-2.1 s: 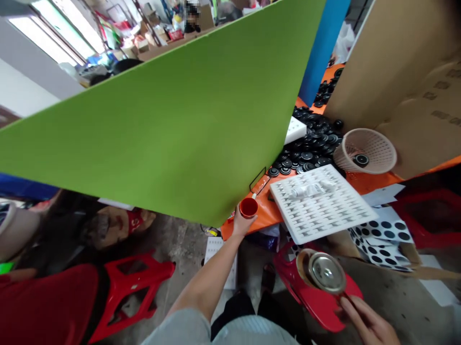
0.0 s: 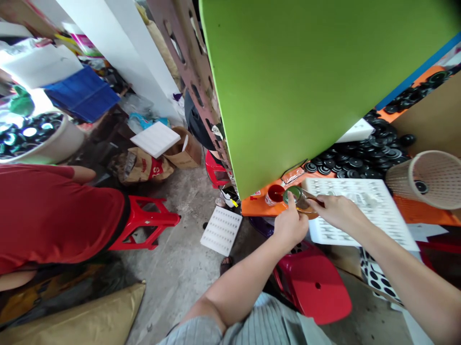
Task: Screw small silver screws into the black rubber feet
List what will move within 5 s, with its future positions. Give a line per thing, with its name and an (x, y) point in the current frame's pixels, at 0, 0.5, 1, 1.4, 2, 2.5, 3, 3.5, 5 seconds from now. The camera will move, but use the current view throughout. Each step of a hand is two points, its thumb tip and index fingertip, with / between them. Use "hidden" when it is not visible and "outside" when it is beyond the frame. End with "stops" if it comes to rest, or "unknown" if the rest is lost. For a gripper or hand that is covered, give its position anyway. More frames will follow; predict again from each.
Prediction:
glass teapot with metal lid: (297, 199) (297, 194) (291, 195) (291, 199) (288, 201) (288, 200) (288, 200) (266, 211) (252, 201)
left hand: (300, 216)/(288, 193) (282, 207)/(285, 189) (281, 204)/(283, 189) (279, 204)/(281, 189) (275, 206)/(281, 190) (274, 205)/(280, 188) (271, 206)/(277, 188) (226, 245)/(233, 233) unknown
right hand: (309, 201)/(315, 206) (304, 191)/(313, 194) (298, 192)/(309, 194) (295, 193)/(306, 194) (293, 196)/(305, 199) (293, 194)/(303, 196) (295, 196)/(303, 204) (274, 226)/(269, 230) unknown

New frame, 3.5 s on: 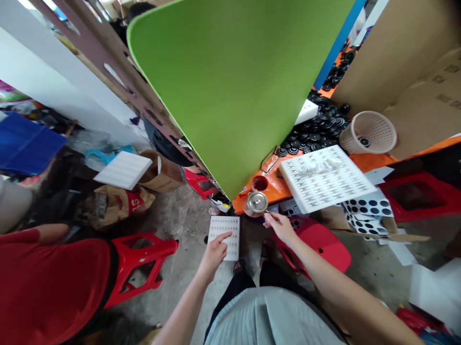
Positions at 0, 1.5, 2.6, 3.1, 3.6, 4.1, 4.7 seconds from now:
glass teapot with metal lid: (256, 203) (242, 200) stops
white paper tissue: hidden hidden hidden hidden hidden (288, 225) (323, 203)

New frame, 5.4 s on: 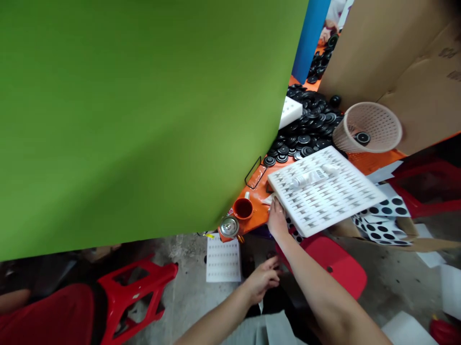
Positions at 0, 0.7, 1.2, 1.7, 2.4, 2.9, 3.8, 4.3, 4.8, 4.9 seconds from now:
orange mug: (243, 210) (245, 209) (242, 210) (248, 208) (252, 201) (262, 206) (265, 208) (281, 198) (276, 201) (275, 201)
white paper tissue: (268, 200) (265, 207) (262, 213) (266, 213) (264, 215) (250, 211) (250, 214) (262, 214) (251, 204) (252, 204)
left hand: (279, 283)/(286, 259) (250, 225)/(249, 190) (263, 271)/(262, 246) (282, 237)/(270, 215) (277, 234)/(263, 217) (273, 250)/(266, 232) (267, 239)/(266, 223) (260, 224)/(265, 213) (262, 217)/(255, 205) (262, 220)/(256, 205)
right hand: (272, 211)/(268, 199) (263, 213)/(259, 206) (254, 198)/(249, 193) (250, 199)/(254, 200) (262, 196)/(270, 202) (273, 202)/(280, 210) (276, 207)/(283, 215) (296, 200)/(301, 210) (290, 202)/(295, 212) (288, 202)/(293, 212)

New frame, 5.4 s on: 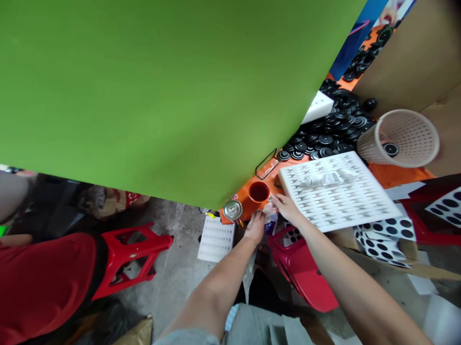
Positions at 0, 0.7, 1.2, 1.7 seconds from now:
white paper tissue: (268, 212) (264, 244) (273, 251) hidden
left hand: (260, 223)/(267, 215) (261, 256)/(260, 253) (244, 266)/(242, 266) (206, 305)/(203, 303)
right hand: (269, 195)/(273, 205) (262, 254)/(258, 246) (270, 246)/(271, 241) (268, 274)/(268, 274)

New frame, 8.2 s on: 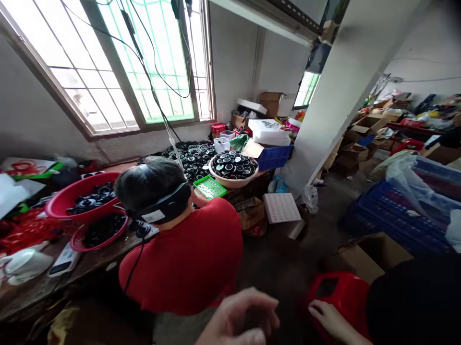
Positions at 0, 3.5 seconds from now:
beige basin of black discs: (233, 168) (298, 164)
left hand: (268, 342)/(277, 312) (259, 185)/(260, 195)
right hand: (310, 308)/(308, 313) (289, 166)/(288, 167)

